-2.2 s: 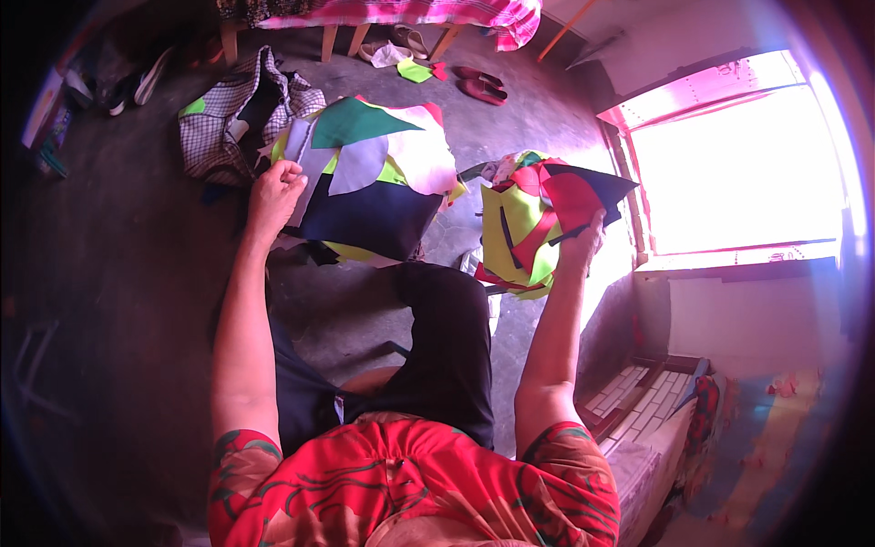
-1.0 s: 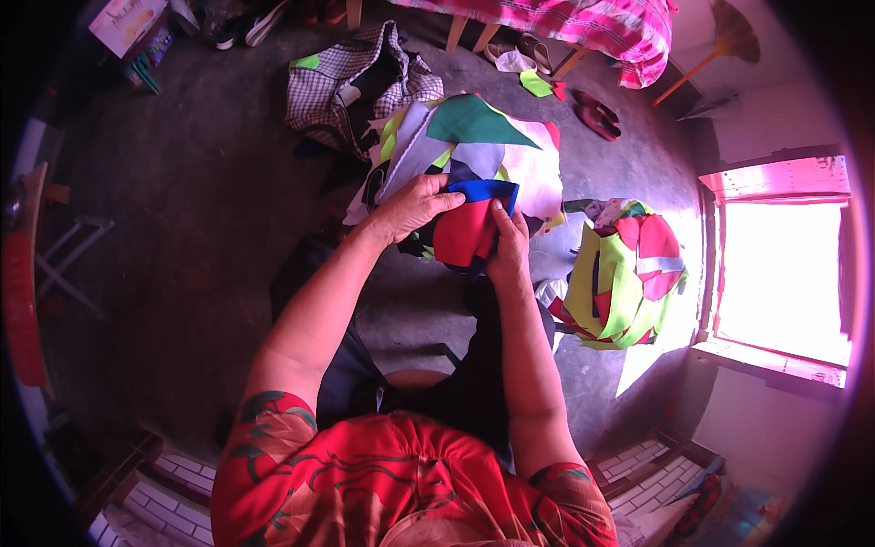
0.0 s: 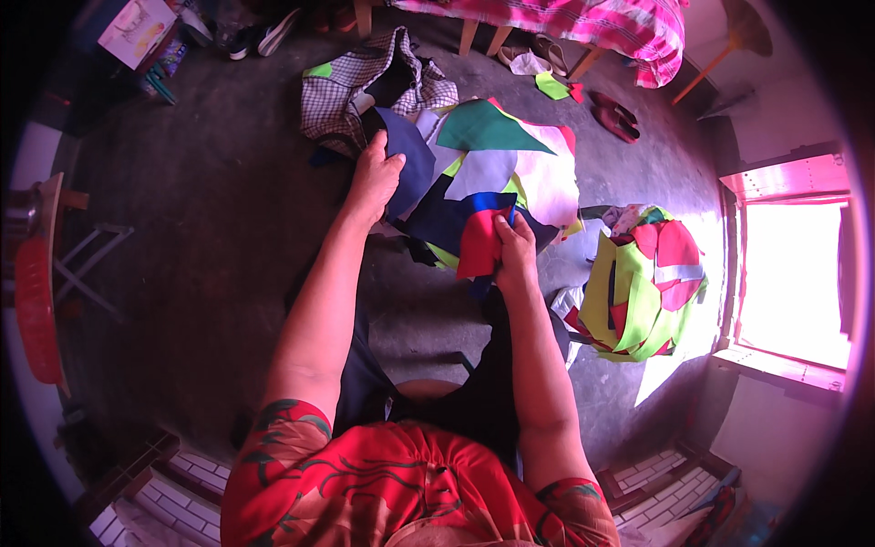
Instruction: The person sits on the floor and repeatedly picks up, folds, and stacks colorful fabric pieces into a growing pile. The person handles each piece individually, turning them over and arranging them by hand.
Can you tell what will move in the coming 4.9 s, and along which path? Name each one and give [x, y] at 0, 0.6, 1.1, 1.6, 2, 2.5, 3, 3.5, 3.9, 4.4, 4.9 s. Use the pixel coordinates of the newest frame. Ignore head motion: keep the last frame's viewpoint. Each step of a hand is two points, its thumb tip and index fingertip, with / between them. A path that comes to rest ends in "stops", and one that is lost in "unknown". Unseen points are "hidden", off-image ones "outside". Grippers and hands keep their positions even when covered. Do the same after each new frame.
navy fabric piece: [409, 159] [429, 162] [420, 147] stops
royal blue fabric piece: [489, 202] [498, 198] [490, 192] [467, 168] [466, 165] [457, 171] [460, 204] [458, 216] stops
rounded red fabric piece: [480, 243] [487, 239] [477, 236] [460, 210] [464, 206] [457, 207] [462, 207] [460, 205] [468, 200] [472, 220] [535, 216]
left hand: [405, 155]/[407, 135] [406, 158]/[389, 127] [473, 198]/[471, 197] [453, 172]/[457, 170] [445, 178]/[446, 168] [432, 191]/[432, 179] [438, 212]/[437, 197] [434, 207]/[426, 190] [446, 204]/[434, 198] [463, 203]/[458, 200] [462, 184]/[462, 176]
right hand: [499, 215]/[494, 211] [507, 212]/[501, 205] [508, 206]/[496, 197] [492, 215]/[496, 199] [501, 214]/[508, 194] [499, 221]/[502, 201] [498, 219]/[501, 202] [493, 218]/[495, 203] [490, 215]/[493, 204] [502, 205]/[487, 198] [555, 202]/[557, 198]

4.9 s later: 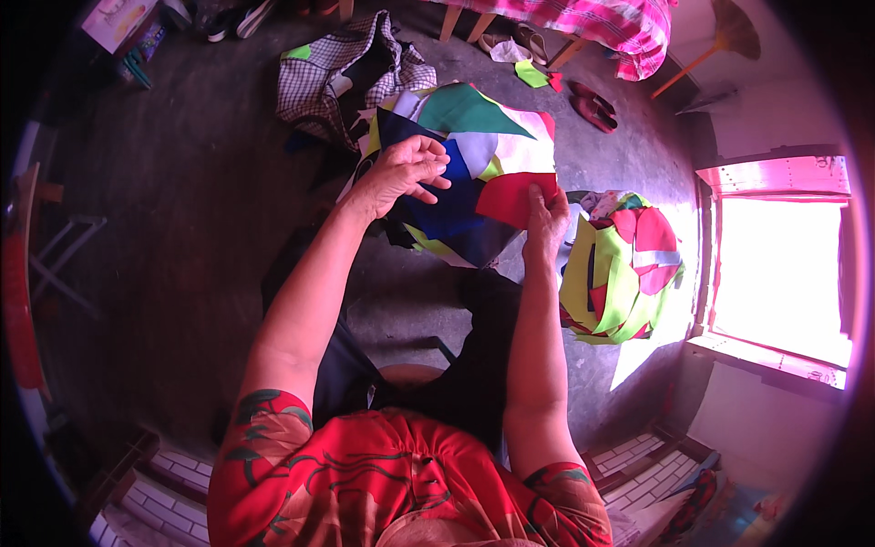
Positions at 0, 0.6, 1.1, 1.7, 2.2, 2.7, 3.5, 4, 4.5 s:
rounded red fabric piece: [515, 198] [483, 184] [487, 187] [488, 180] [511, 191] stops
long lime green fabric piece: hidden hidden hidden hidden [628, 296] [628, 296] [636, 296] [652, 304] [660, 301]
left hand: [444, 165]/[443, 157] [434, 151]/[433, 151] [431, 152]/[430, 152] [427, 154]/[428, 152] [432, 154]/[433, 151] [432, 153]/[432, 150] [428, 153]/[428, 151] [425, 157]/[424, 154] unknown
right hand: [534, 185]/[536, 182] [516, 170]/[516, 164] [522, 188]/[527, 172] [479, 200]/[494, 179] [503, 203]/[522, 180] [613, 295]/[655, 289] [626, 296]/[638, 290] [646, 307]/[644, 307] [642, 297]/[646, 299]

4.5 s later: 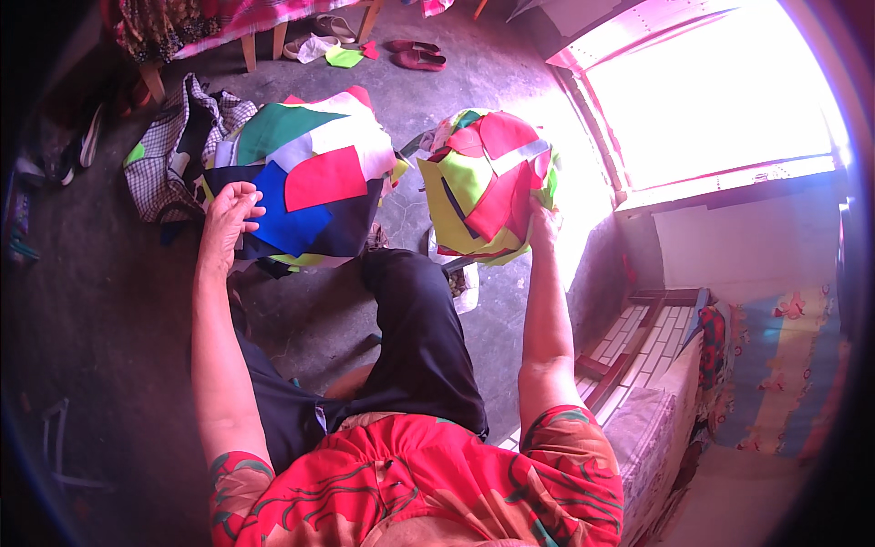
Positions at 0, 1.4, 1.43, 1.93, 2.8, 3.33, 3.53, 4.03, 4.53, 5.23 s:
long lime green fabric piece: [547, 191] [305, 257] [300, 255] [282, 235] [283, 228] [251, 220] [248, 217] [243, 204] [256, 198] [335, 114]
rectangular red fabric piece: hidden [304, 196] [301, 194] [289, 191] [281, 192] [308, 173] [325, 172] [303, 233] [300, 251] [358, 153]
triangular lime green fabric piece: [551, 175] [384, 147] [379, 149] [364, 157] [369, 158] [389, 159] [395, 152] [319, 180] [297, 202] [411, 65]
right hand: [531, 197]/[537, 196] [357, 178]/[343, 165] [352, 179]/[338, 166] [339, 171]/[336, 168] [347, 161]/[350, 158] [368, 162]/[369, 158] [373, 154]/[369, 148] [305, 199]/[296, 186] [279, 226]/[294, 195] [393, 80]/[384, 88]

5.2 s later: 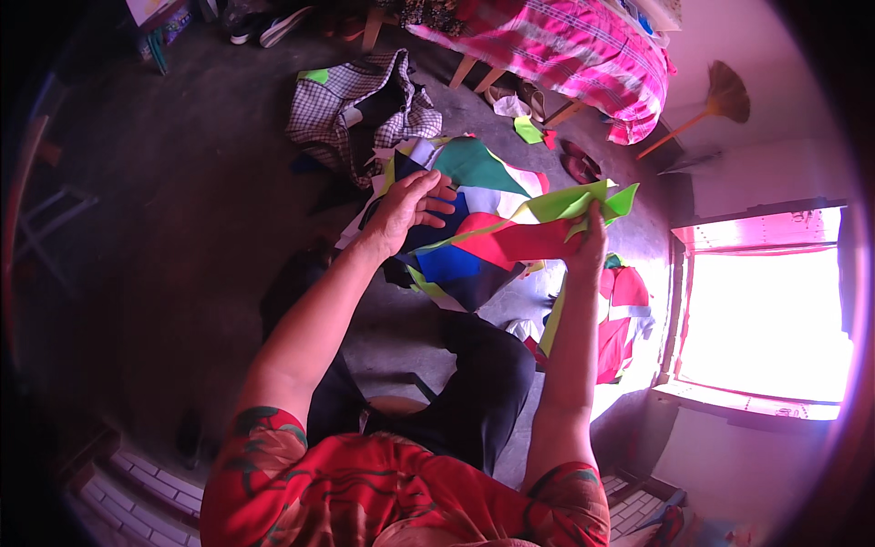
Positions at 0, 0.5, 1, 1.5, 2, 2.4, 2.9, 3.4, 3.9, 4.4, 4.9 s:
long lime green fabric piece: [554, 206] [646, 147] [535, 146] [465, 167] [468, 166] [469, 166] [476, 165] [468, 170] [464, 173] [458, 174] [456, 176]
rectangular red fabric piece: [536, 241] [628, 191] [532, 187] [492, 236] [445, 291] [445, 287] [466, 284] [471, 281] [476, 278] [473, 275] [461, 273]
triangular lime green fabric piece: [615, 204] [705, 165] [561, 135] [438, 194] [508, 248] [507, 250] [520, 250] [525, 247] [531, 245] [528, 241] [513, 240]
left hand: [435, 173]/[449, 185] [415, 163]/[431, 171] [409, 158]/[425, 165] [399, 153]/[415, 159] [426, 169]/[425, 169] [445, 179]/[440, 174] [454, 180]/[449, 171] [447, 180]/[445, 159] [433, 193]/[433, 168] [415, 192]/[417, 162] [421, 189]/[417, 170]
right hand: [596, 205]/[586, 205] [679, 161]/[672, 156] [549, 150]/[546, 146] [429, 205]/[431, 188] [490, 246]/[479, 239] [494, 247]/[482, 241] [507, 248]/[493, 242] unknown

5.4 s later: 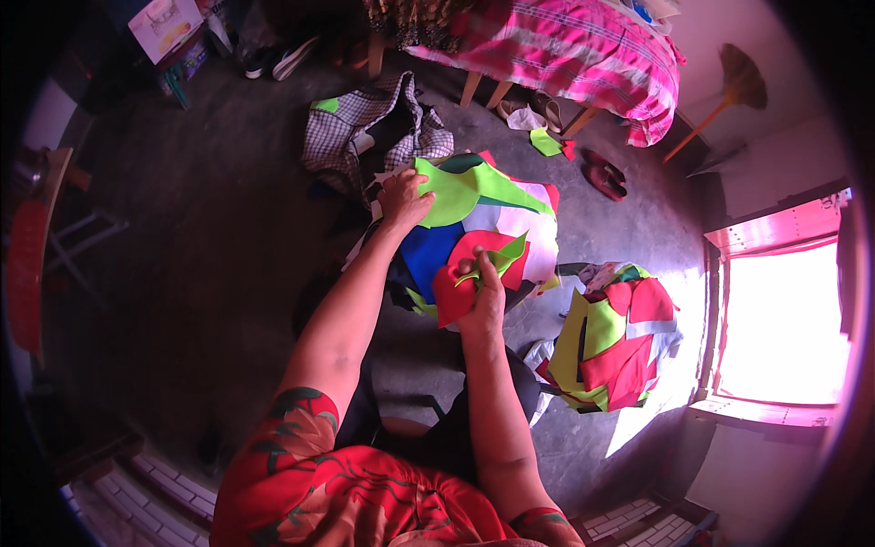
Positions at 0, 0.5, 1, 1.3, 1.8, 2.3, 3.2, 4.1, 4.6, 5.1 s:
long lime green fabric piece: [457, 191] [452, 190] [449, 179] stops
rectangular red fabric piece: [453, 294] [454, 291] [456, 288] [469, 273] [454, 263] [446, 225] [459, 232] [472, 216] [464, 215] [464, 215]
triangular lime green fabric piece: [505, 256] [512, 254] [520, 253] [529, 254] [530, 258] [510, 250] [505, 220] [502, 249] [467, 236] [471, 222]
left hand: [430, 195]/[423, 180] [431, 191]/[428, 169] [431, 205]/[430, 184] [466, 230]/[473, 229] [460, 255]/[470, 248] [451, 226]/[463, 196] [431, 236]/[447, 202] [455, 252]/[458, 239] [453, 228]/[457, 221] [443, 210]/[449, 208]

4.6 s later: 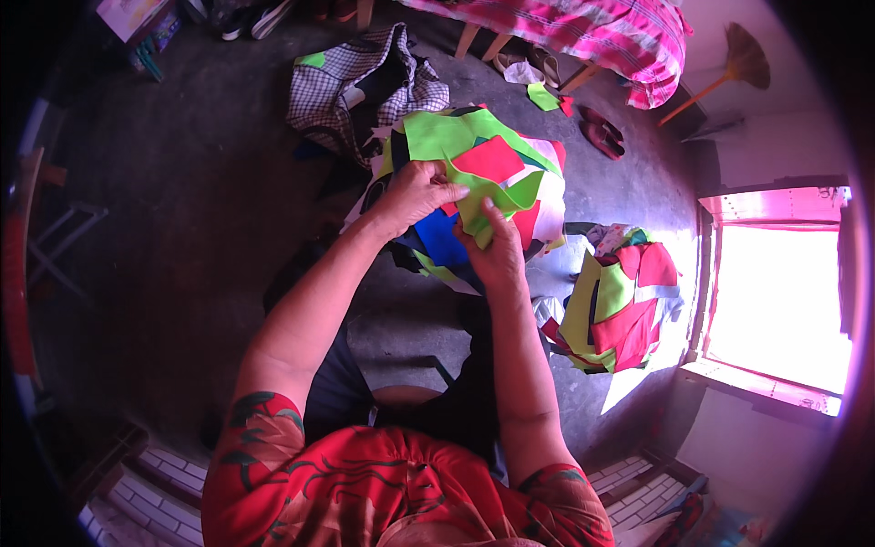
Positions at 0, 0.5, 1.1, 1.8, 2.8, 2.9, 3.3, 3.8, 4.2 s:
triangular lime green fabric piece: [489, 197] [491, 182] [526, 134] [533, 174] [532, 174] [535, 176] [547, 188] stops
left hand: [469, 187]/[471, 179] [457, 168]/[462, 165] [448, 157]/[448, 159] [452, 161]/[452, 166] [452, 165]/[450, 171] [449, 165]/[449, 170] [444, 165]/[446, 169] [439, 161]/[439, 164] [445, 166]/[445, 169]
right hand: [491, 200]/[480, 194] [504, 201]/[501, 197] [528, 154]/[532, 138] [550, 199]/[570, 177] [497, 194]/[527, 171] unknown

